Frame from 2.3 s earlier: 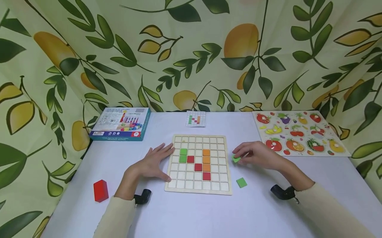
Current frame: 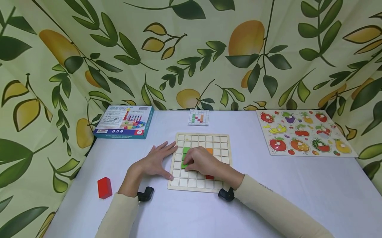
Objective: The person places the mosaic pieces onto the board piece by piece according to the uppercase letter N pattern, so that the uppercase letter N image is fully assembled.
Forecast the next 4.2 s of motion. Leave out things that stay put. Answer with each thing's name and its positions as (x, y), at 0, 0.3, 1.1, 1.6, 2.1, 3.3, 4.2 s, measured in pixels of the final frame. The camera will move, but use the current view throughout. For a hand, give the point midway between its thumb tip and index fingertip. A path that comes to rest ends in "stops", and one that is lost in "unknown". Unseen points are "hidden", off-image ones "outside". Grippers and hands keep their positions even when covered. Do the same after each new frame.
right hand: (185, 170) (185, 170) (186, 172) (199, 163) (235, 158) (243, 181) (244, 186)

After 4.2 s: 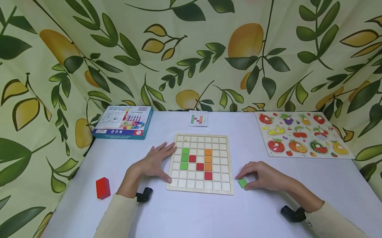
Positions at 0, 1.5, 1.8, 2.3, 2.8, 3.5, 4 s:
green square mosaic tile: (242, 182) (226, 168) (213, 169) (195, 173) (185, 173) (182, 174) (182, 175)
right hand: (242, 186) (228, 173) (215, 173) (196, 178) (186, 177) (183, 179) (184, 180)

